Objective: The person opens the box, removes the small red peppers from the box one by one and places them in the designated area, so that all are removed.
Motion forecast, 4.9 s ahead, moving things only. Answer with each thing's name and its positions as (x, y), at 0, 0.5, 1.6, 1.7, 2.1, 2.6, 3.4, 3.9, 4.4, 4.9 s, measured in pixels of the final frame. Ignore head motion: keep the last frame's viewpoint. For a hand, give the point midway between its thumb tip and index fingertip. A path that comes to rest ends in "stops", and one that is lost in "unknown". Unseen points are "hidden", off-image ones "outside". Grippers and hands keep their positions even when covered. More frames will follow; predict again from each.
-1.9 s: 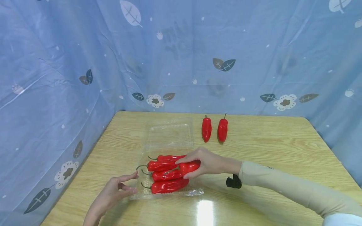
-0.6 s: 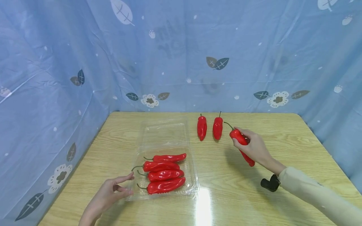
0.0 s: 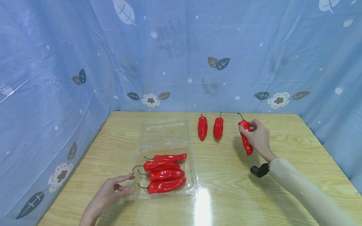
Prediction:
red pepper: (246, 136) (243, 128) (234, 130) stops
right hand: (246, 126) (244, 118) (235, 123) (235, 124) (236, 122) (239, 111) (180, 142) (153, 166) (154, 168) (155, 169)

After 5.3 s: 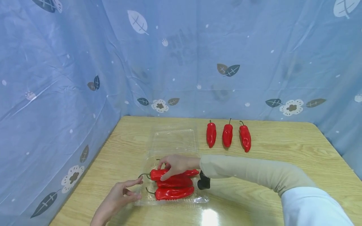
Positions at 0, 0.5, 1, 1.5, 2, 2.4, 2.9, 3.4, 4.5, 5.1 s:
red pepper: (168, 175) (167, 169) (170, 168) (178, 172) (203, 164) (229, 152) (255, 154) (268, 141) (266, 137) (262, 137)
right hand: (160, 177) (160, 173) (162, 175) (172, 179) (195, 169) (222, 154) (250, 143) (265, 132) (267, 130) (263, 131)

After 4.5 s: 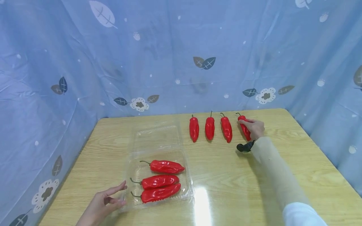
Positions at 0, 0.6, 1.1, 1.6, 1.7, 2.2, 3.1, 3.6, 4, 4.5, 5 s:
red pepper: (245, 127) (242, 128) (241, 128) (241, 128) (241, 129) (236, 130) stops
right hand: (246, 120) (243, 121) (243, 121) (243, 120) (244, 119) (249, 111) (217, 134) (196, 156) (177, 162) (159, 166) (157, 170)

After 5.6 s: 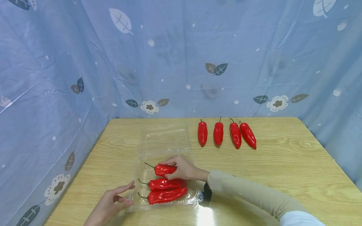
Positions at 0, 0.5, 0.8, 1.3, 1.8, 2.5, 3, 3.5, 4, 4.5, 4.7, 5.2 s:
red pepper: (170, 170) (169, 168) (172, 165) (210, 162) (227, 169) (209, 169) (207, 167) (206, 166) (204, 163) stops
left hand: (134, 194) (134, 194) (133, 194) (132, 194) (129, 190) stops
right hand: (163, 172) (159, 169) (164, 164) (200, 159) (222, 156) (207, 159) (203, 159) (202, 159) (200, 153) (185, 135) (177, 145) (155, 170)

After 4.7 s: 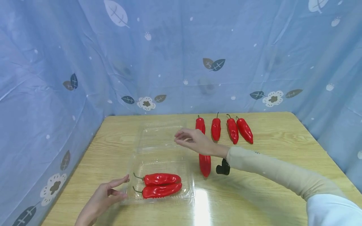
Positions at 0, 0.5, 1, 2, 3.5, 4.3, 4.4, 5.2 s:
red pepper: (162, 179) (162, 179) (162, 179) (162, 178) (163, 166) (216, 170) (219, 173) (225, 167)
right hand: (176, 142) (155, 167) (152, 176) (152, 179) (152, 165) (207, 158) (210, 161) (224, 153)

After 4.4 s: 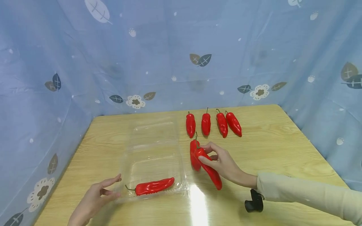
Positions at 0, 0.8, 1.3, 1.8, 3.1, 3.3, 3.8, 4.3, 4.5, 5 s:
red pepper: (209, 168) (215, 162) (210, 157) stops
right hand: (201, 156) (214, 148) (210, 144) (210, 144) (214, 132) (213, 128) (203, 133) (173, 152) (155, 168) (141, 177)

